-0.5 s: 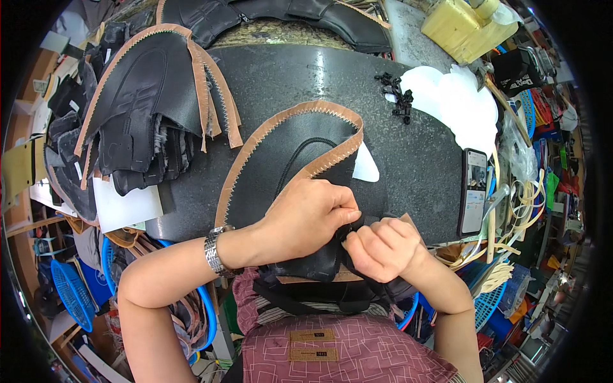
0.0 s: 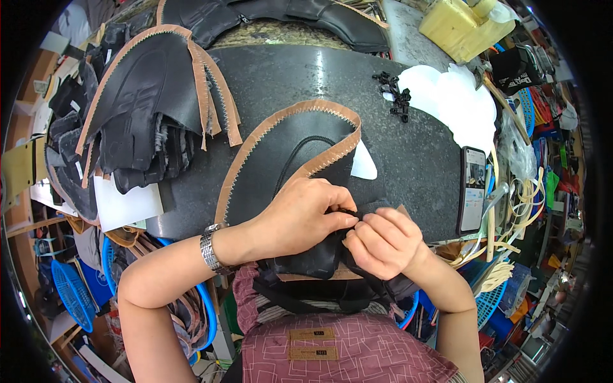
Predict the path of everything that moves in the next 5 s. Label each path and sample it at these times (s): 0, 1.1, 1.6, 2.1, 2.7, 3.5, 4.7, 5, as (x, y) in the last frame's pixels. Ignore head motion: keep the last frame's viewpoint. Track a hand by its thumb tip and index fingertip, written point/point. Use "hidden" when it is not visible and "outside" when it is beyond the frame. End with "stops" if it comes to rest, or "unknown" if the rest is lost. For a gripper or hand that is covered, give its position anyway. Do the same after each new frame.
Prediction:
black leather shoe upper with tan trim: (287, 170) (285, 69) (250, 1) stops
black leather shoe upper with tan trim: (146, 101) (146, 101) (146, 101) (150, 94) (317, 153) stops
small black zipper slider: hidden hidden hidden hidden hidden hidden (364, 207) (369, 195)
left hand: (350, 216)/(345, 211) (119, 27)/(123, 11) (168, 109)/(172, 104) (218, 93)/(200, 93) (344, 181)/(333, 188) (354, 213)/(360, 197) (357, 204)/(357, 197) (356, 204)/(356, 197)
right hand: (355, 237)/(354, 235) (452, 78)/(452, 82) (228, 51)/(233, 64) (235, 51)/(230, 60) (380, 182)/(381, 174) (386, 179)/(384, 171) (366, 214)/(375, 181) (369, 205)/(376, 153)

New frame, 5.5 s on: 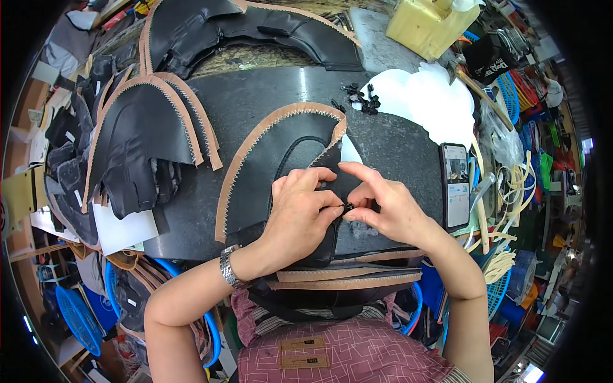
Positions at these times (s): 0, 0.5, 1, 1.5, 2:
black leather shoe upper with tan trim: (289, 172) (280, 180) (283, 187) (293, 184) (292, 180)
small black zipper slider: (348, 207) hidden hidden hidden (322, 216)
left hand: (336, 212)/(335, 206) (345, 211)/(342, 207) (308, 233)/(305, 232) (324, 239)/(322, 238) (319, 207)/(317, 213)
right hand: (350, 218)/(343, 163) (333, 268)/(338, 245) (391, 222)/(399, 221) (331, 214)/(333, 193) (352, 228)/(360, 219)

